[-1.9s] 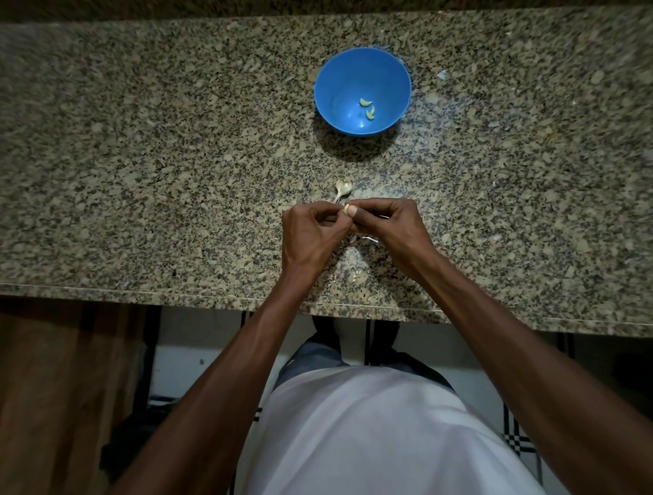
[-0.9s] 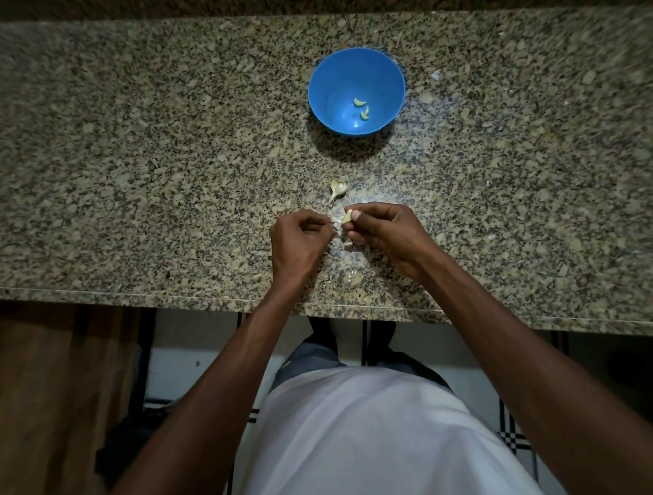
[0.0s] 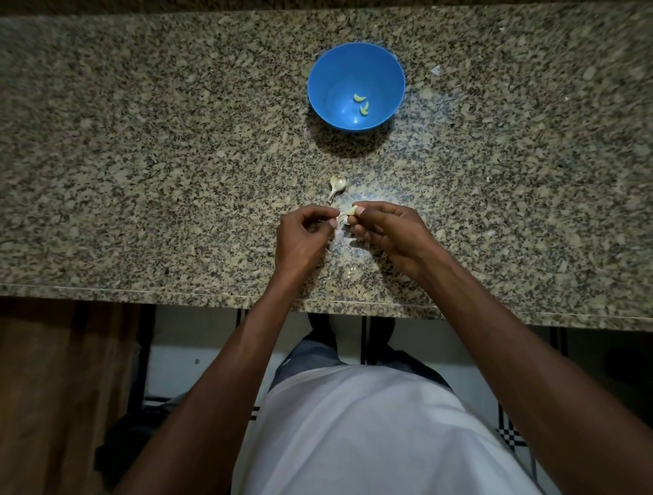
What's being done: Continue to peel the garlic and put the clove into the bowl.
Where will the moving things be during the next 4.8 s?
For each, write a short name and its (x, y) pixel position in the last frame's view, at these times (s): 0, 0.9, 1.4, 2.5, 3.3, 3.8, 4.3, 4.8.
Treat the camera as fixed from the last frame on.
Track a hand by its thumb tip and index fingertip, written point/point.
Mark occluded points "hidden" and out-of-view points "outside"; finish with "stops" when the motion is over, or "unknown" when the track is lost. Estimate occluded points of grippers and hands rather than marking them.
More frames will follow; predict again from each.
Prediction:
small garlic clove: (351, 211) (341, 209) (341, 209) (409, 163) stops
bunch of papery garlic skins: hidden hidden hidden (339, 224) (339, 224) (339, 224) (344, 234) (301, 236)
left hand: (334, 224)/(337, 214) (335, 213)/(338, 210) (335, 211)/(336, 210) (313, 218)/(322, 205) (296, 220)/(306, 208) (323, 229)/(343, 201) (326, 233)/(337, 222) (291, 229)/(298, 229)
right hand: (357, 214)/(353, 211) (356, 214)/(348, 207) (345, 210)/(349, 208) (362, 194)/(357, 186) (348, 187)/(340, 180) (388, 238)/(383, 232) (348, 231)/(347, 223) (348, 241)/(345, 241)

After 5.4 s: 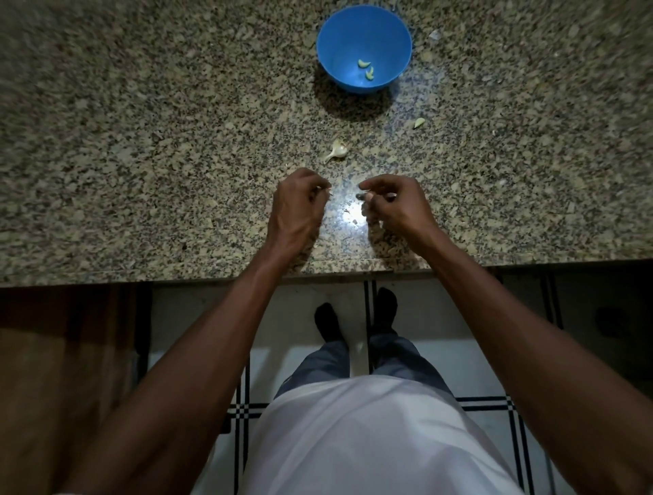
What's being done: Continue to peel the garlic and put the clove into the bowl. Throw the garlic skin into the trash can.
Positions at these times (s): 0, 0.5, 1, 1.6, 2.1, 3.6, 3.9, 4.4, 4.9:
bunch of papery garlic skins: (365, 196) (372, 193) (303, 202) (290, 208) (225, 227) hidden hidden hidden hidden
left hand: (324, 188)/(326, 185) (326, 192)/(329, 196) (303, 204)/(304, 199) (298, 207)/(299, 201) (234, 229)/(232, 227) outside outside (158, 487)/(161, 480) (140, 483)/(149, 472)
right hand: (374, 195)/(365, 190) (381, 191)/(379, 186) (393, 203)/(379, 208) (344, 214)/(345, 217) (276, 191)/(275, 197) outside outside (156, 467)/(155, 466) (137, 477)/(137, 466)

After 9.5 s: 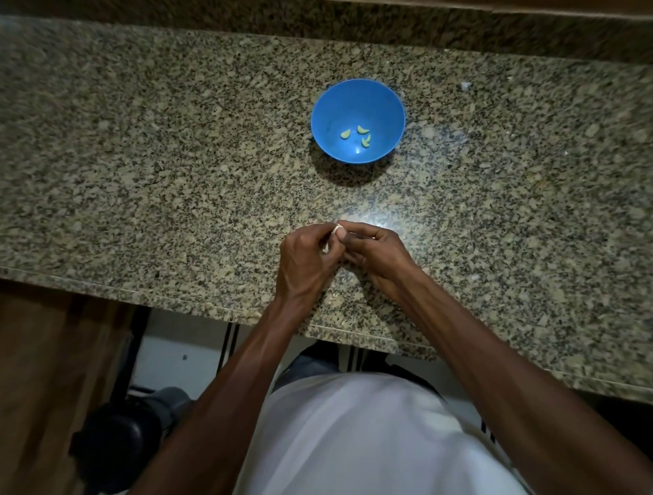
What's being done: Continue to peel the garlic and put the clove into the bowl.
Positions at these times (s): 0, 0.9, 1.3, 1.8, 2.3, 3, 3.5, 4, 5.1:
partial garlic bulb with stem: (337, 231) (339, 222) (340, 217) (327, 215) (315, 215) (319, 222) (319, 218) hidden (323, 216)
tiny garlic clove: hidden hidden hidden hidden hidden hidden (296, 218) (334, 217) hidden
left hand: (336, 232)/(336, 223) (340, 235)/(341, 234) (335, 226)/(330, 217) (319, 218)/(316, 207) (305, 211)/(303, 210) (312, 219)/(313, 224) (292, 223)/(296, 216) (331, 219)/(335, 213) (344, 244)/(349, 242)
right hand: (335, 234)/(333, 229) (336, 237)/(336, 231) (340, 225)/(337, 212) (329, 224)/(323, 207) (312, 221)/(315, 209) (313, 226)/(323, 215) (329, 214)/(328, 223) (335, 223)/(329, 218) (375, 233)/(372, 236)

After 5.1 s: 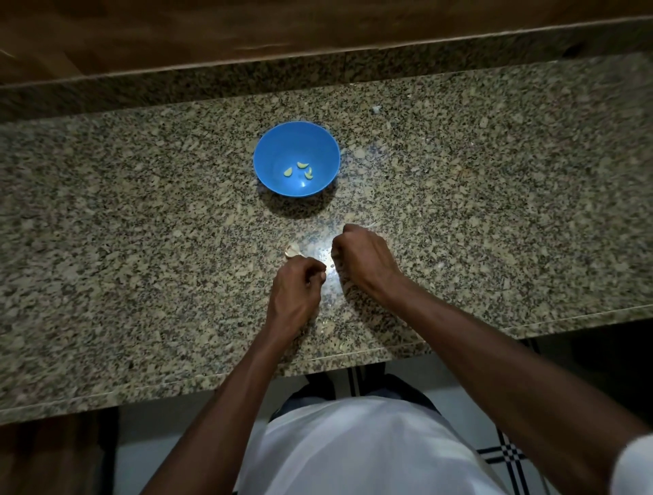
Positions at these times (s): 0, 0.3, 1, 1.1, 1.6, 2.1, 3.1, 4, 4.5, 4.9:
left hand: (320, 271)/(323, 268) (317, 269)/(323, 269) (316, 270)/(320, 269) (313, 269)/(317, 265) (319, 256)/(320, 252) (320, 255)/(319, 253) (318, 254)/(317, 252) (323, 258)/(320, 256) (324, 263)/(325, 258) (322, 254)/(319, 247)
right hand: (344, 252)/(343, 256) (342, 257)/(344, 258) (343, 256)/(341, 257) (346, 257)/(342, 264) (323, 259)/(323, 256) (328, 255)/(329, 263) (330, 253)/(328, 260) (334, 258)/(329, 259) (337, 267)/(330, 267) (333, 255)/(332, 266)

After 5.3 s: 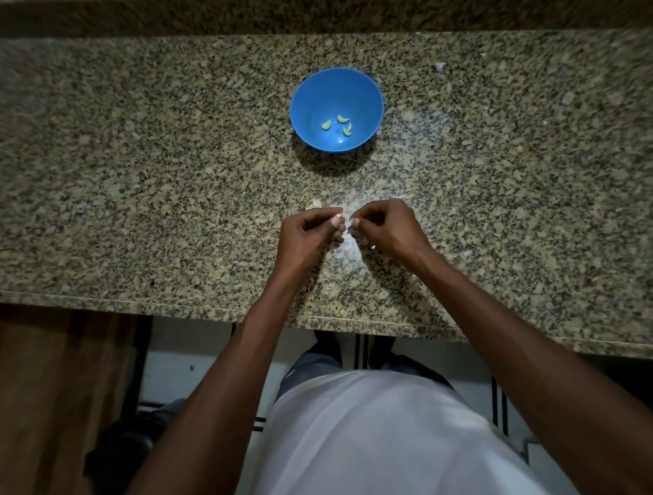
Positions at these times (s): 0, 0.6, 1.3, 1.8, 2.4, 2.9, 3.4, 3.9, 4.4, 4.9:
left hand: (339, 222)/(338, 213) (339, 225)/(338, 220) (342, 227)/(337, 224) (340, 227)/(335, 224) (313, 209)/(317, 198) (319, 249)/(330, 231) (294, 280)/(299, 248) (306, 290)/(309, 254) (324, 293)/(336, 254) (337, 286)/(338, 276)
right hand: (357, 219)/(355, 221) (347, 221)/(343, 215) (356, 223)/(356, 223) (382, 198)/(381, 197) (370, 201)/(368, 204) (372, 230)/(373, 233) (344, 245)/(352, 241) (334, 259)/(337, 255) (363, 273)/(350, 268) (354, 274)/(345, 267)

